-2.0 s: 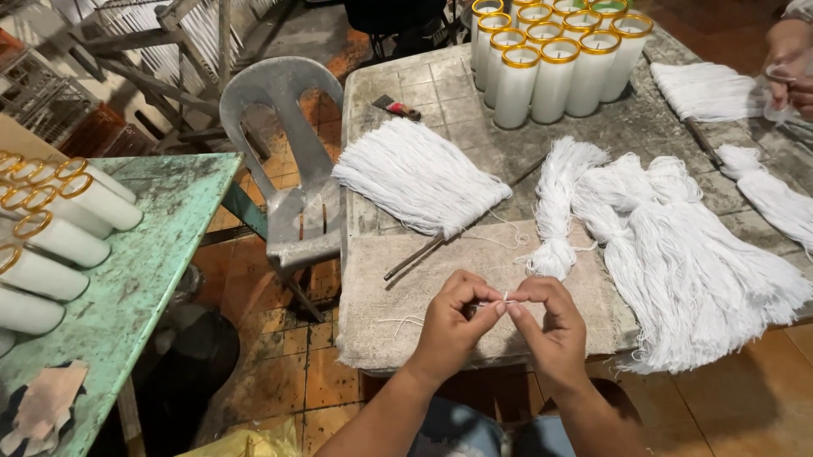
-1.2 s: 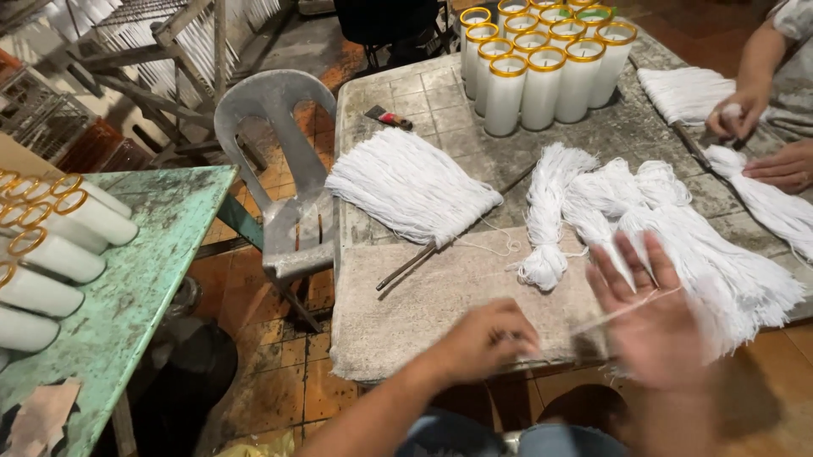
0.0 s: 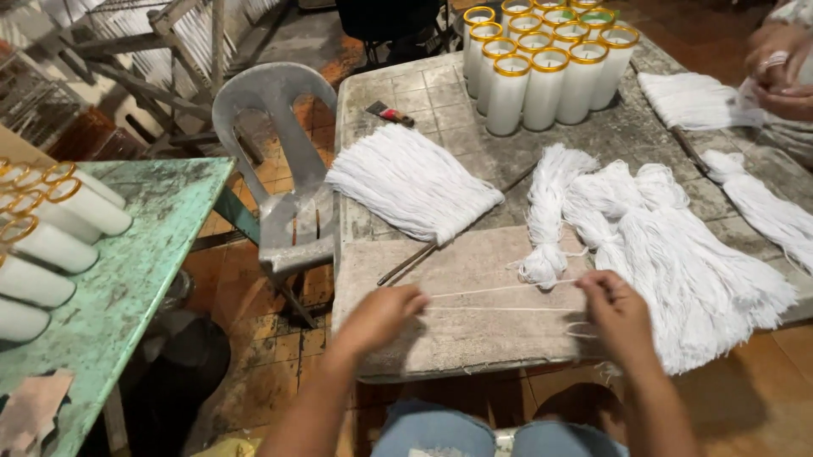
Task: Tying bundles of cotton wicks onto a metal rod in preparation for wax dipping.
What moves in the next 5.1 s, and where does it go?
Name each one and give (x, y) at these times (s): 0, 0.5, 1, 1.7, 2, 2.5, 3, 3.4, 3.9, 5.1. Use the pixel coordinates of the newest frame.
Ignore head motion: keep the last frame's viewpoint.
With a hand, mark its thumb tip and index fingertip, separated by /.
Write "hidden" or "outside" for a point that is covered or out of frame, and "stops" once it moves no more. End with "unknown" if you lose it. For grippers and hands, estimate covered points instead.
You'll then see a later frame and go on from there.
white cotton wick strands: (508, 298) (505, 319) (532, 314) (491, 316) (481, 317) (479, 324) (496, 318) (459, 359) (508, 331) (505, 317)
left hand: (429, 300)/(430, 312) (420, 316)/(424, 315) (473, 302)/(475, 303) (378, 317)/(379, 322) (362, 326)/(362, 330) (357, 330)/(357, 334) (365, 333)/(360, 334) (383, 326)/(383, 322) (504, 337)/(506, 329) (500, 319)/(495, 321)
right hand: (582, 279)/(574, 286) (594, 279)/(590, 291) (594, 280)/(593, 291) (594, 277)/(598, 304) (588, 280)/(596, 306) (586, 281)/(595, 309) (629, 294)/(597, 296) (585, 325)/(587, 317) (512, 332)/(512, 325) (509, 315)/(510, 314)

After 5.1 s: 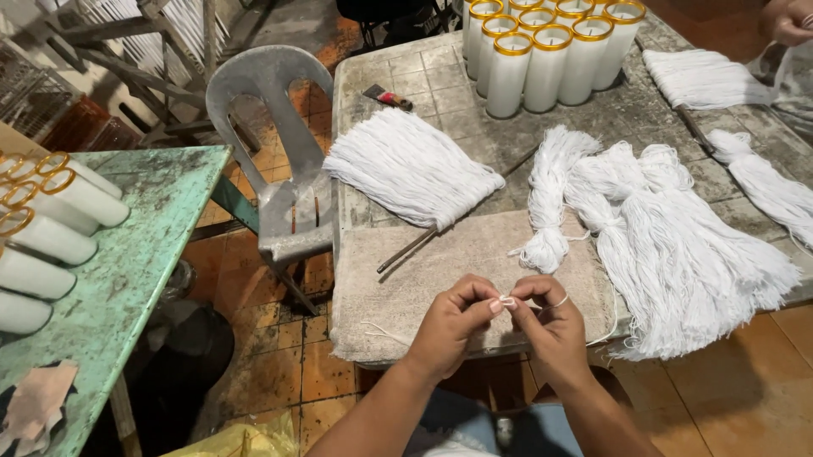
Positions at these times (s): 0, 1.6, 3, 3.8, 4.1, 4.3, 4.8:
white cotton wick strands: (507, 302) (600, 305) (489, 273) (509, 278) stops
left hand: (502, 304)/(496, 307) (522, 261)/(524, 260) (478, 258)/(478, 257) (382, 293)/(385, 291) (388, 282)/(383, 278) (391, 280)/(387, 278) (404, 303)/(400, 302)
right hand: (510, 300)/(512, 299) (611, 244)/(616, 215) (479, 286)/(475, 272) (611, 249)/(618, 254) (613, 250)/(618, 253) (612, 250)/(617, 253) (607, 252)/(610, 255)

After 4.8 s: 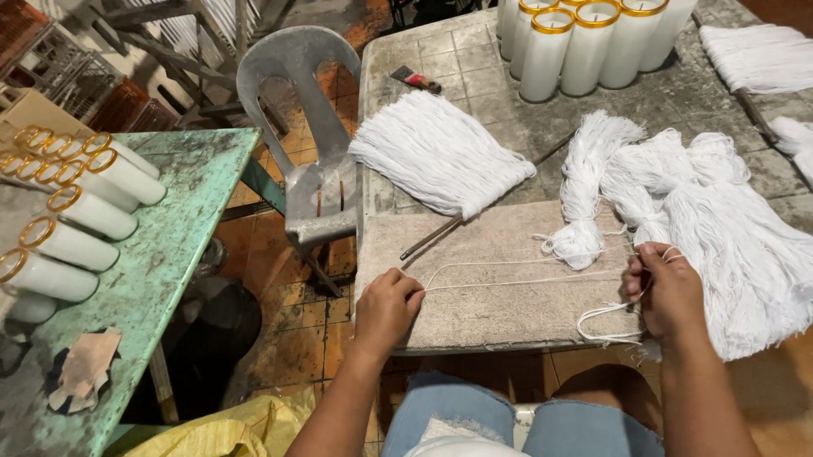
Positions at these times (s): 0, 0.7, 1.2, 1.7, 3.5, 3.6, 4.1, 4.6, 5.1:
white cotton wick strands: (533, 273) (620, 320) (542, 298) (529, 290) (660, 311) outside (611, 246) (609, 246) (602, 243)
left hand: (424, 293)/(420, 292) (415, 286)/(416, 280) (534, 302)/(534, 297) (524, 290)/(520, 288) (557, 313)/(555, 317) (539, 266)/(541, 265) (555, 251)/(551, 255) (555, 251)/(549, 253) (504, 209)/(507, 213)
right hand: (644, 250)/(647, 252) (634, 284)/(642, 284) (542, 300)/(543, 297) (527, 295)/(530, 298) outside outside (569, 262)/(574, 224) stops

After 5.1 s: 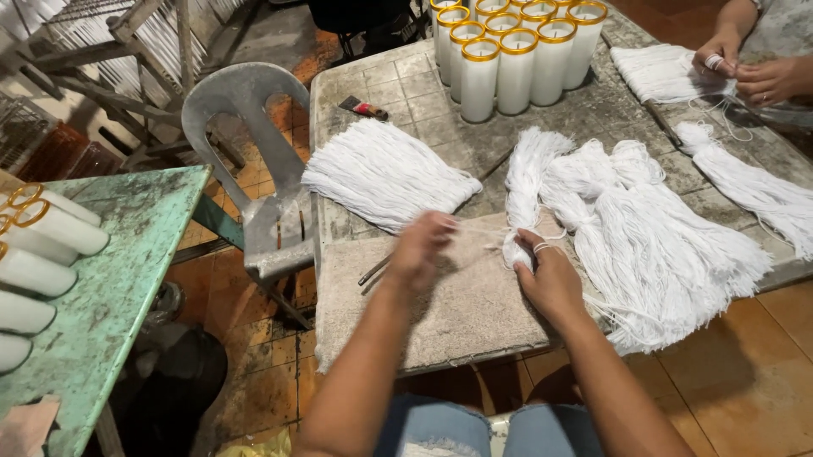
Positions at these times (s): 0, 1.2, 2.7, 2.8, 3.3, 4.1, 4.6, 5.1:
white cotton wick strands: (544, 248) (478, 269) (525, 291) (503, 292) (475, 302) (475, 304) (503, 295) (463, 332)
left hand: (446, 225)/(449, 228) (470, 256)/(467, 251) (493, 304)/(500, 304) (445, 293)/(449, 305) (355, 305)/(356, 306) (379, 327)/(378, 327) (374, 328)/(372, 328) (361, 320)/(356, 319)
right hand: (520, 269)/(522, 232) (482, 269)/(474, 268) (534, 295)/(524, 298) (553, 282)/(547, 289) (570, 268)/(575, 274) (568, 270)/(575, 274) (629, 277)/(625, 276) (559, 286)/(554, 281)

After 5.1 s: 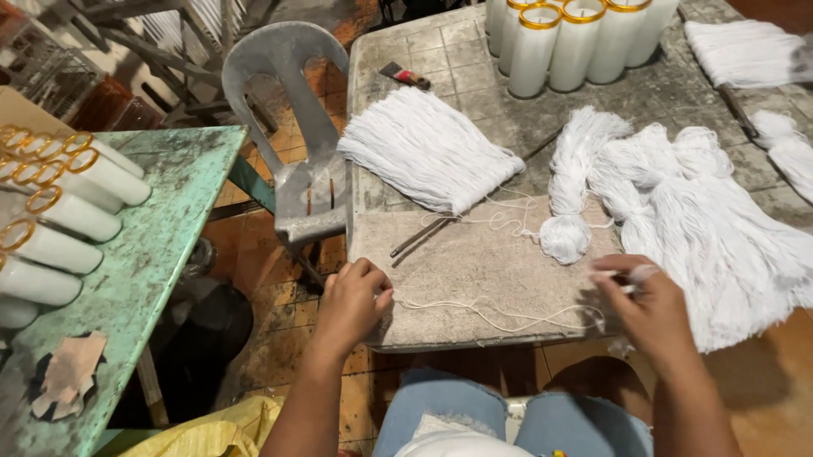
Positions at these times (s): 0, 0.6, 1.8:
white cotton wick strands: (495, 315) (496, 318) (519, 311)
left hand: (391, 293)/(387, 291) (395, 296)/(390, 295) (503, 307)/(506, 274)
right hand: (604, 277)/(598, 272) (591, 318)/(594, 312) (526, 314)/(536, 271)

